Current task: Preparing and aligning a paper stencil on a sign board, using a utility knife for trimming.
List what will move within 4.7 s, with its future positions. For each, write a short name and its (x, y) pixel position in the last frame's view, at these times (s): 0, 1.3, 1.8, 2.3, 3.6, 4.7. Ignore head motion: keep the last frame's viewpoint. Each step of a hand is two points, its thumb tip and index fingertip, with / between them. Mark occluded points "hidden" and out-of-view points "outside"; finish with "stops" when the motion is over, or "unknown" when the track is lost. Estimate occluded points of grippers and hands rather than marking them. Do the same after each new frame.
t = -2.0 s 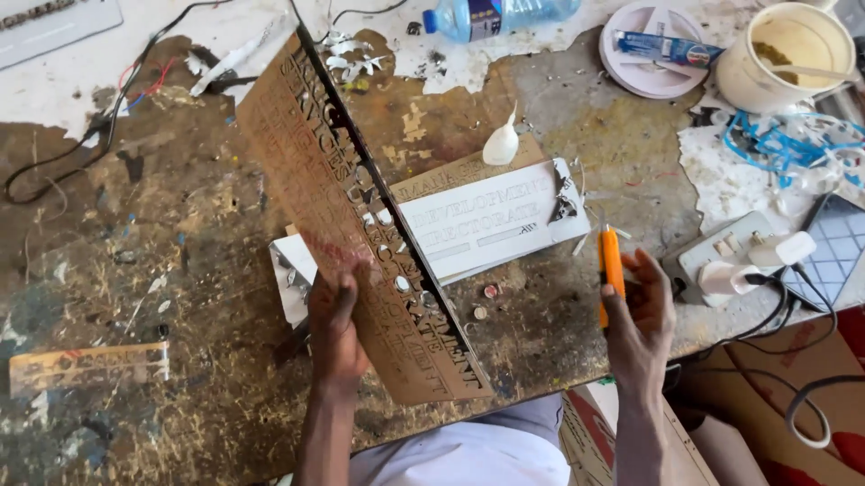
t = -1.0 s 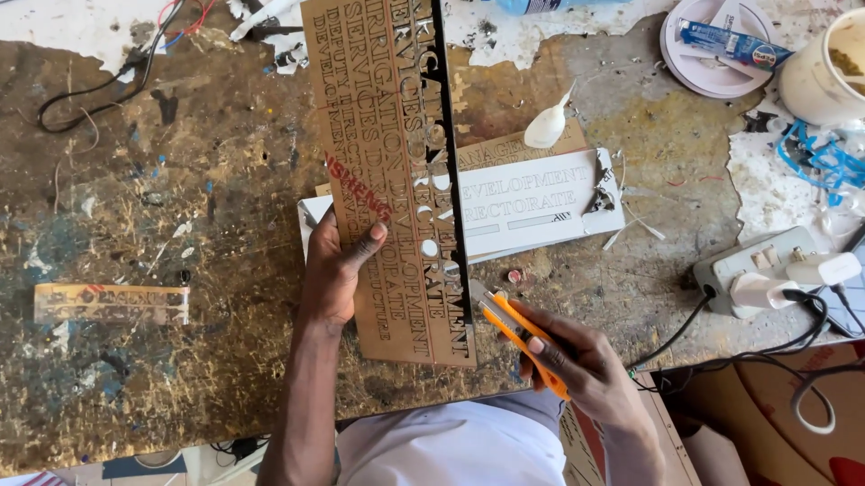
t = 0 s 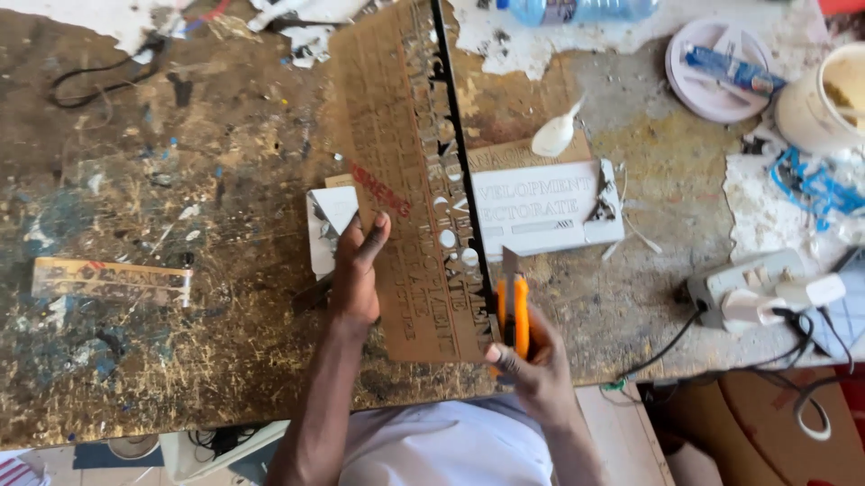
black lettered acrylic sheet with brown paper backing: (412, 182) (392, 204) (415, 215) (422, 222) (419, 231) (410, 224)
orange utility knife: (514, 311) (430, 386) (527, 315) (457, 306) (452, 312) (449, 302)
left hand: (386, 217)/(386, 191) (376, 207)/(384, 188) (397, 218)/(404, 208) (400, 220)/(409, 207) (392, 222)/(405, 207) (385, 232)/(399, 215)
right hand: (489, 352)/(488, 312) (457, 374)/(438, 352) (502, 336)/(507, 299) (469, 328)/(461, 286) (447, 324)/(452, 294) (440, 324)/(445, 291)

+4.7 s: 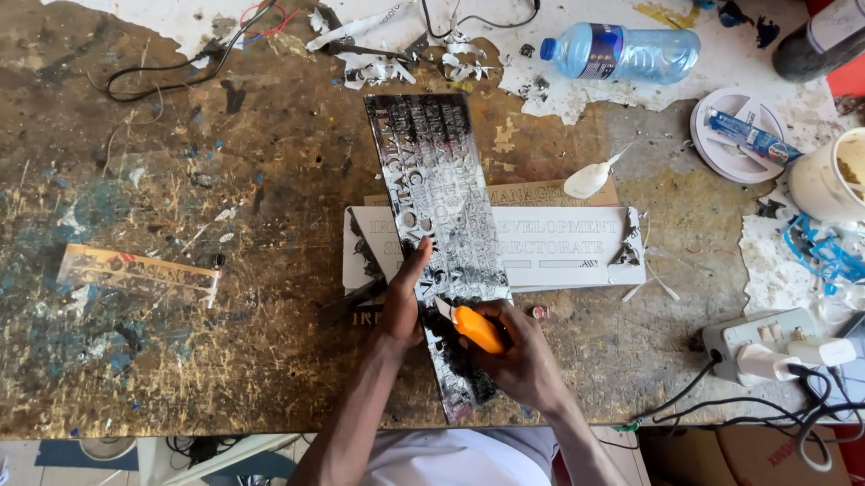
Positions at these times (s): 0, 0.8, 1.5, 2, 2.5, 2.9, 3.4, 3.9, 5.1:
black lettered acrylic sheet with brown paper backing: (443, 247) (444, 253) (451, 257) (456, 237) (470, 220) (472, 219) (472, 216) (467, 225) (452, 226)
orange utility knife: (476, 328) (461, 337) (553, 284) (575, 281) (578, 263) (578, 263) (578, 263) (576, 268) (559, 274)
left hand: (420, 253)/(429, 237) (418, 250)/(425, 233) (407, 245)/(408, 225) (438, 316)/(442, 315) (454, 302)/(450, 290) (454, 299)/(450, 285) (452, 298)/(449, 282) (451, 310)/(449, 289) (444, 310)/(439, 290)
right hand: (465, 349)/(473, 317) (473, 351)/(463, 321) (517, 300)/(532, 289) (530, 294)/(549, 284) (536, 272)/(554, 266) (536, 273)/(555, 267) (536, 272)/(555, 266) (533, 278)/(552, 271) (513, 281)/(533, 276)

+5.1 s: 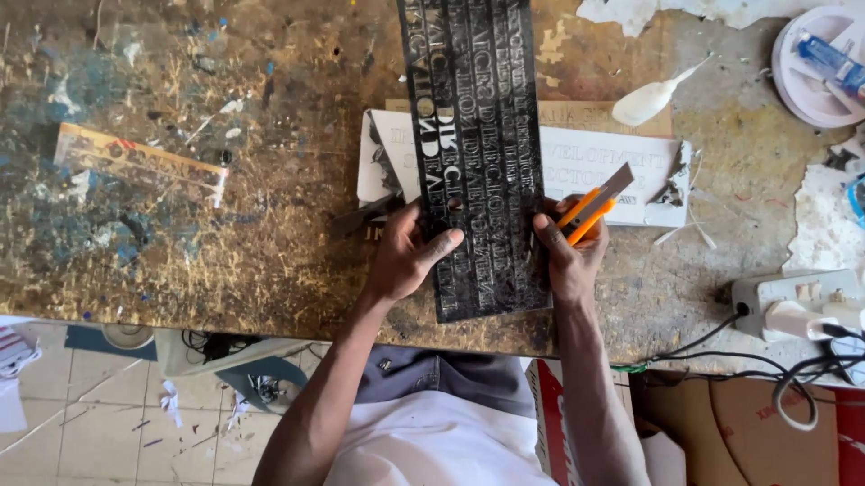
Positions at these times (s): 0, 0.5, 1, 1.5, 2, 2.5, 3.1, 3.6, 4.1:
black lettered acrylic sheet with brown paper backing: (478, 146) (484, 145) (501, 145) (524, 141) (523, 144) (527, 145) (531, 155) stops
orange utility knife: (589, 211) (601, 211) (615, 215) (625, 227) stops
left hand: (461, 236)/(457, 215) (464, 245)/(460, 217) (452, 250)/(449, 204) (483, 250)/(492, 209) (488, 240)/(497, 221) (493, 240)/(499, 224) (497, 239)/(497, 213) (492, 238)/(495, 223) (495, 239)/(498, 227)
right hand: (537, 215)/(560, 211) (547, 216)/(569, 210) (564, 217)/(584, 215) (573, 221)/(595, 221) stops

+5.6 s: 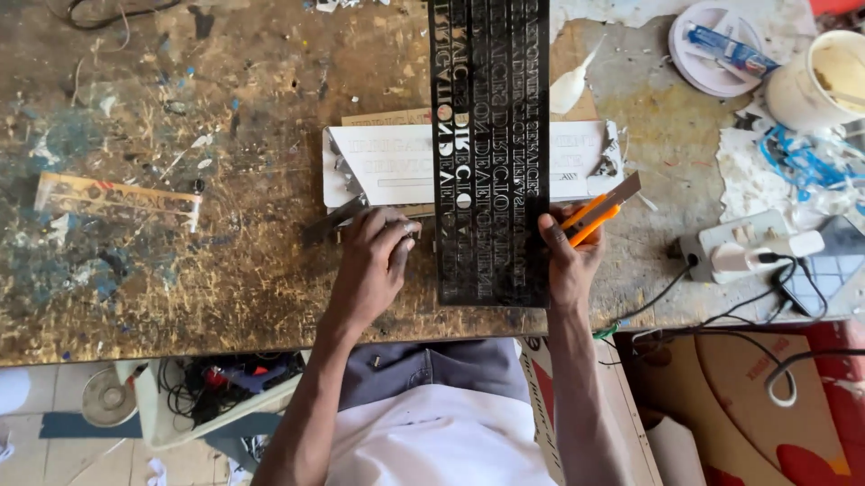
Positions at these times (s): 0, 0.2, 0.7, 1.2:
black lettered acrylic sheet with brown paper backing: (492, 142) (489, 154) (468, 199) (466, 207)
orange utility knife: (592, 217) (593, 231) (572, 244) (569, 251)
left hand: (408, 242)/(417, 230) (408, 244)/(416, 230) (384, 309)/(390, 302) (388, 374)/(381, 364)
right hand: (544, 212)/(565, 211) (546, 226)/(568, 227) (523, 240)/(546, 238) (521, 250)/(543, 248)

